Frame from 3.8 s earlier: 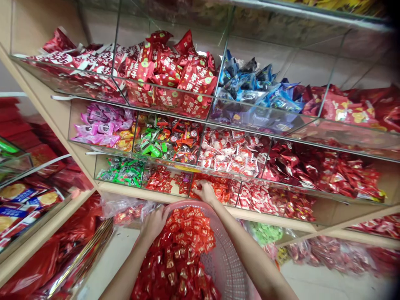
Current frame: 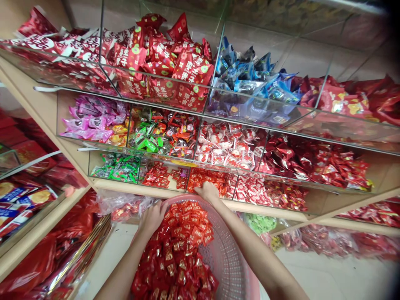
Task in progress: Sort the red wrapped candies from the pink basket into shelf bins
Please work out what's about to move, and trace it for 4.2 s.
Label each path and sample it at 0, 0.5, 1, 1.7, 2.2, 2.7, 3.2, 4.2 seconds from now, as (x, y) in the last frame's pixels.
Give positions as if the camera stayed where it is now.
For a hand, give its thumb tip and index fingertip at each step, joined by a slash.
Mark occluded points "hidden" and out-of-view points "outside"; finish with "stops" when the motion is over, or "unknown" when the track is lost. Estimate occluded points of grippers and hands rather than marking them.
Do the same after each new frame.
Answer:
orange-red wrapped candy: hidden (194, 204) (191, 214) (205, 213) hidden hidden hidden hidden

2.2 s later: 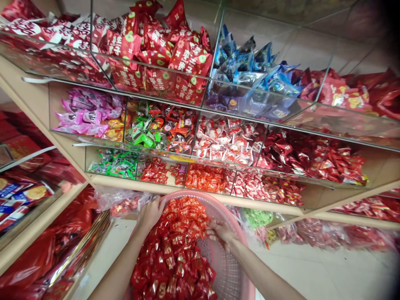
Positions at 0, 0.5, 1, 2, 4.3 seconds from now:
right hand: (207, 222)/(210, 225) (204, 227)/(205, 227) (195, 222)/(198, 225) (205, 184)/(204, 182) (202, 216)/(205, 221)

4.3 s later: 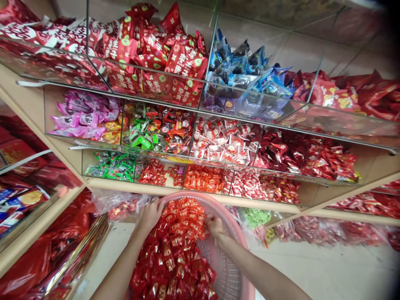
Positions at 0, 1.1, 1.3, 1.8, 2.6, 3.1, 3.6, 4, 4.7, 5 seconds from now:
orange-red wrapped candy: hidden (209, 180) (215, 183) (200, 192) (195, 210) hidden hidden hidden hidden hidden
right hand: (201, 217)/(204, 221) (208, 179)/(208, 183) (210, 178)/(211, 181) (206, 191)/(207, 193) (188, 218)/(189, 208) (178, 230)/(174, 224) (174, 231)/(173, 223) (173, 225)/(175, 218) (192, 186)/(196, 182) (195, 185)/(196, 181)

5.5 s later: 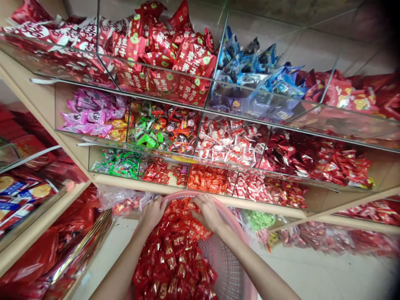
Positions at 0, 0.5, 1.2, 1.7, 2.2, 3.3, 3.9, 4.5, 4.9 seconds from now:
orange-red wrapped candy: hidden hidden hidden hidden (204, 180) (190, 200) (188, 202) hidden hidden
right hand: (192, 210)/(190, 204) (185, 221)/(183, 214) (182, 203)/(182, 199) (199, 184)/(205, 183) (202, 185)/(206, 183) (195, 203)/(192, 202) (191, 207)/(189, 204) (177, 215)/(170, 204) (177, 209)/(174, 197)

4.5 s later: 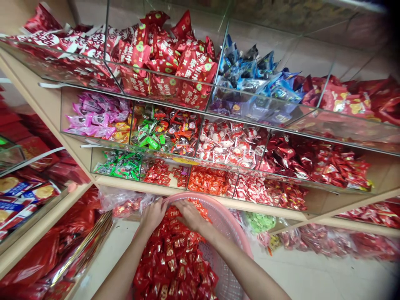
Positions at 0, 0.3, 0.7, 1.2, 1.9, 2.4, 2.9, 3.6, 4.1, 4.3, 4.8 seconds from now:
orange-red wrapped candy: hidden hidden hidden hidden (208, 195) (206, 221) (213, 226) hidden hidden hidden hidden
right hand: (178, 217)/(171, 205) (178, 210)/(175, 198) (217, 184)/(212, 181) (217, 184)/(213, 181) (209, 195)/(209, 191) (205, 232)/(203, 227) (220, 228)/(214, 223) (223, 227)/(217, 225) (216, 220)/(208, 215) (219, 221)/(209, 214) (220, 219)/(213, 219)

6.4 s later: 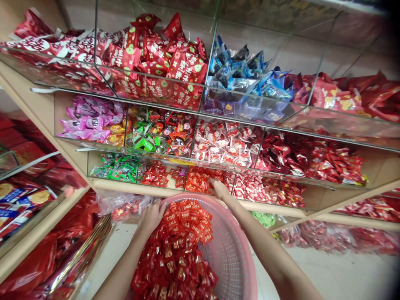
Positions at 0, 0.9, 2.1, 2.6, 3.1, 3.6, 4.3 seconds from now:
orange-red wrapped candy: (209, 181) (209, 200) hidden hidden (210, 229) hidden hidden
right hand: (210, 189)/(208, 183) (212, 199)/(215, 201) unknown

